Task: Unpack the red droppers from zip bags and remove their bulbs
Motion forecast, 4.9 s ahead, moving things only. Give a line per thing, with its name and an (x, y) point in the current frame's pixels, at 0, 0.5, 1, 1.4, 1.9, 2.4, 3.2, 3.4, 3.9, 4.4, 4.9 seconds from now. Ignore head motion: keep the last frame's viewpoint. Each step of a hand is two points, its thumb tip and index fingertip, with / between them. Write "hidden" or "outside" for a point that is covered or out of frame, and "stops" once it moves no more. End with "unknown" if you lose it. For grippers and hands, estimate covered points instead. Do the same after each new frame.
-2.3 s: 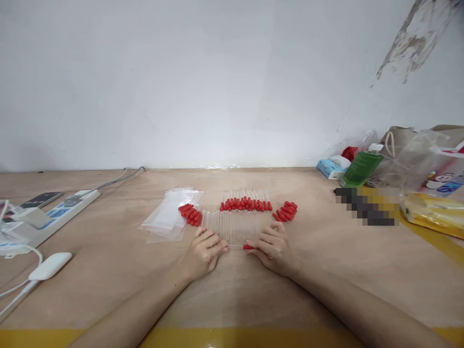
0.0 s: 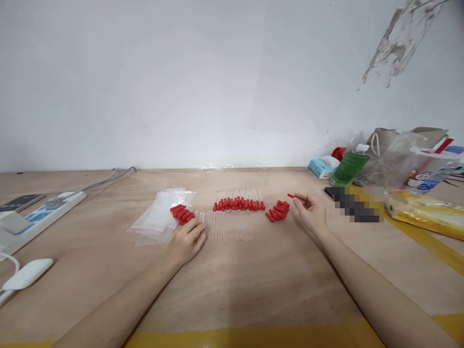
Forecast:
red rubber dropper bulb: (291, 196) (284, 204) hidden hidden hidden hidden hidden hidden hidden hidden hidden
red rubber dropper bulb: (263, 205) (263, 205) (263, 205) (263, 207) (249, 218) (240, 240) (262, 227) (266, 210) (281, 202) hidden hidden
clear glass dropper tube: hidden hidden hidden hidden (236, 216) (230, 241) (210, 231) (215, 219) (206, 219) hidden hidden
left hand: (203, 231)/(208, 228) (211, 240)/(213, 226) (214, 242)/(218, 226) (214, 240)/(217, 225) (212, 235)/(209, 209) (223, 245)/(228, 239) (206, 237)/(210, 235) (202, 231)/(212, 220) (205, 229)/(211, 228) (212, 238)/(216, 226) (212, 242)/(217, 230)
right hand: (294, 199)/(294, 196) (283, 207)/(282, 206) (271, 200)/(273, 203) (266, 205)/(267, 205) (250, 217)/(251, 218) (240, 242)/(238, 238) (259, 230)/(258, 230) (272, 215)/(267, 209) (286, 204)/(285, 203) (288, 201)/(288, 203) (260, 201)/(265, 208)

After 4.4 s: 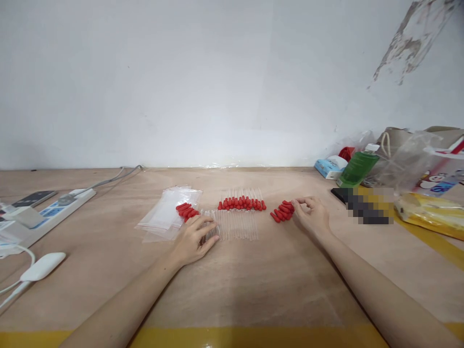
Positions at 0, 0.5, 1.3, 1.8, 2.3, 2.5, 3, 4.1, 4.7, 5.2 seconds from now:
red rubber dropper bulb: (263, 205) (263, 206) (257, 209) (246, 238) (245, 244) (263, 227) (290, 195) hidden hidden hidden
clear glass dropper tube: hidden hidden (239, 205) (234, 239) (233, 244) (222, 230) (216, 216) hidden hidden hidden
left hand: (217, 236)/(221, 224) (217, 240)/(222, 229) (212, 233)/(211, 214) (227, 243)/(231, 238) (224, 243)/(226, 243) (213, 235)/(220, 231) (211, 224)/(215, 225) (219, 239)/(224, 229) (216, 238)/(223, 230) (215, 236)/(222, 221)
right hand: (294, 201)/(293, 204) (265, 201)/(269, 207) (258, 212)/(260, 214) (247, 240)/(245, 236) (251, 242)/(251, 244) (264, 229)/(260, 228) (292, 200)/(292, 197) (277, 208)/(279, 210) (260, 201)/(265, 208) (264, 198)/(267, 203)

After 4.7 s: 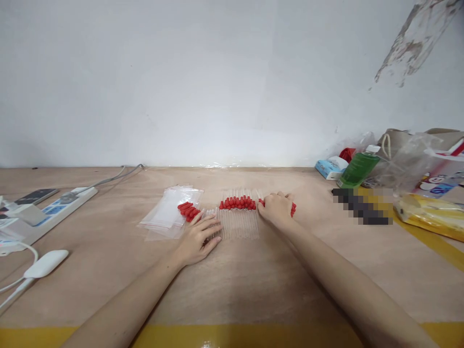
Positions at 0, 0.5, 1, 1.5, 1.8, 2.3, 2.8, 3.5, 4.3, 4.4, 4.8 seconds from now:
red rubber dropper bulb: (262, 203) (266, 196) (249, 234) (247, 240) (255, 234) (273, 210) (272, 216) hidden hidden hidden hidden
clear glass dropper tube: (259, 194) (256, 188) (236, 237) (235, 240) (231, 237) (236, 215) (252, 223) hidden hidden hidden hidden
red rubber dropper bulb: hidden hidden (269, 206) (269, 206) (269, 206) (269, 206) (269, 206) (269, 205) (261, 207) (260, 227) (256, 242)
clear glass dropper tube: hidden hidden (266, 194) (266, 194) (266, 194) (266, 194) (266, 194) (267, 194) (247, 202) (244, 227) (245, 243)
left hand: (218, 237)/(224, 229) (217, 235)/(224, 220) (227, 239)/(232, 234) (226, 241)/(229, 241) (219, 238)/(223, 237) (226, 226)/(233, 221) (255, 233)/(257, 235) (236, 246)/(241, 243) (230, 234)/(231, 216) (232, 235)/(235, 220) (240, 245)/(242, 244)
right hand: (262, 201)/(267, 207) (266, 198)/(268, 202) (255, 236)/(252, 232) (252, 239)/(252, 241) (263, 234)/(259, 235) (277, 214)/(275, 209) (274, 218)/(272, 216) (272, 201)/(274, 205) (263, 207)/(263, 208) (260, 227)/(260, 228) (256, 243)/(254, 241)

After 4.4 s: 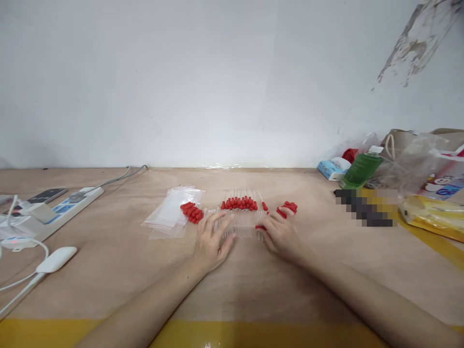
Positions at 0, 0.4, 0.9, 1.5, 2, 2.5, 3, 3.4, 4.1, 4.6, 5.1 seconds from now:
red rubber dropper bulb: (260, 227) (256, 241) (255, 246) (279, 224) (288, 191) (277, 206) hidden hidden hidden hidden hidden
clear glass dropper tube: (245, 227) (245, 242) (245, 246) (242, 237) (253, 217) hidden hidden hidden hidden hidden hidden
red rubber dropper bulb: (265, 207) (265, 207) (265, 207) (265, 207) (265, 207) (265, 207) (265, 207) (265, 207) (265, 202) (252, 239) (253, 243)
clear glass dropper tube: (261, 196) (261, 196) (261, 196) (261, 196) (261, 196) (261, 196) (261, 196) (261, 196) (254, 198) (244, 240) (244, 243)
left hand: (233, 235)/(236, 220) (241, 244)/(243, 243) (239, 245)/(240, 247) (230, 240)/(236, 237) (250, 228)/(255, 229) (267, 247)/(265, 236) (262, 241)/(264, 233) (260, 244)/(263, 239) (236, 239)/(236, 223) (241, 242)/(239, 244) (239, 244)/(238, 249)
right hand: (261, 227)/(261, 228) (257, 242)/(255, 240) (259, 246)/(262, 248) (279, 228)/(275, 226) (290, 195)/(291, 193) (282, 210)/(282, 209) (279, 213)/(279, 212) (270, 201)/(274, 207) (265, 203)/(266, 204) (255, 238)/(251, 236) (258, 240)/(256, 243)

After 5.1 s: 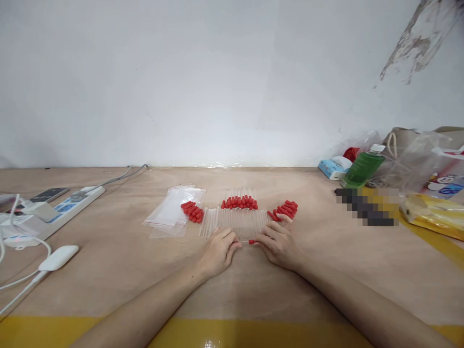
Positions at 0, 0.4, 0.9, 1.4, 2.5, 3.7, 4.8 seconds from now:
red rubber dropper bulb: (253, 242) (276, 216) (276, 194) hidden hidden hidden hidden
clear glass dropper tube: (244, 242) (236, 232) (248, 215) hidden hidden hidden hidden
red rubber dropper bulb: hidden hidden hidden hidden (253, 200) (251, 248) (288, 185)
clear glass dropper tube: hidden hidden hidden hidden (250, 191) (243, 248) (249, 214)
left hand: (239, 243)/(238, 248) (231, 235)/(233, 238) (249, 222)/(254, 225) (263, 238)/(260, 225) (235, 244)/(240, 241) (239, 250)/(240, 250) (249, 222)/(254, 222)
right hand: (258, 239)/(256, 242) (279, 221)/(275, 219) (277, 196)/(277, 196) (273, 212)/(275, 213) (254, 200)/(253, 204) (256, 247)/(255, 248) (287, 188)/(289, 186)

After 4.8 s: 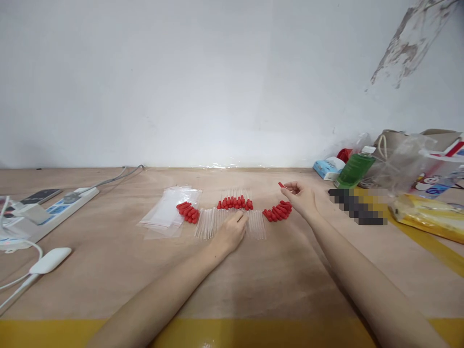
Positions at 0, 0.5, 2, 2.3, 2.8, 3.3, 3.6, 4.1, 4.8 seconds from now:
red rubber dropper bulb: (283, 186) (275, 201) hidden hidden hidden hidden hidden hidden hidden
red rubber dropper bulb: hidden hidden hidden hidden (226, 197) (223, 229) (222, 237) (224, 244) (180, 199)
clear glass dropper tube: hidden hidden hidden hidden hidden (236, 228) (233, 236) (234, 244) (252, 215)
left hand: (244, 222)/(250, 222) (260, 239)/(256, 227) (229, 219)/(230, 215) (230, 204)/(231, 201) (226, 197)/(226, 196) (216, 230)/(223, 227) (225, 240)/(227, 236) (224, 245)/(223, 247) (179, 201)/(179, 195)
right hand: (282, 189)/(284, 187) (275, 197)/(276, 202) (273, 192)/(274, 197) (240, 232)/(241, 236) (240, 231)/(242, 235) (240, 229)/(238, 221) (238, 235)/(236, 234) (240, 244)/(243, 247) (257, 219)/(255, 221)

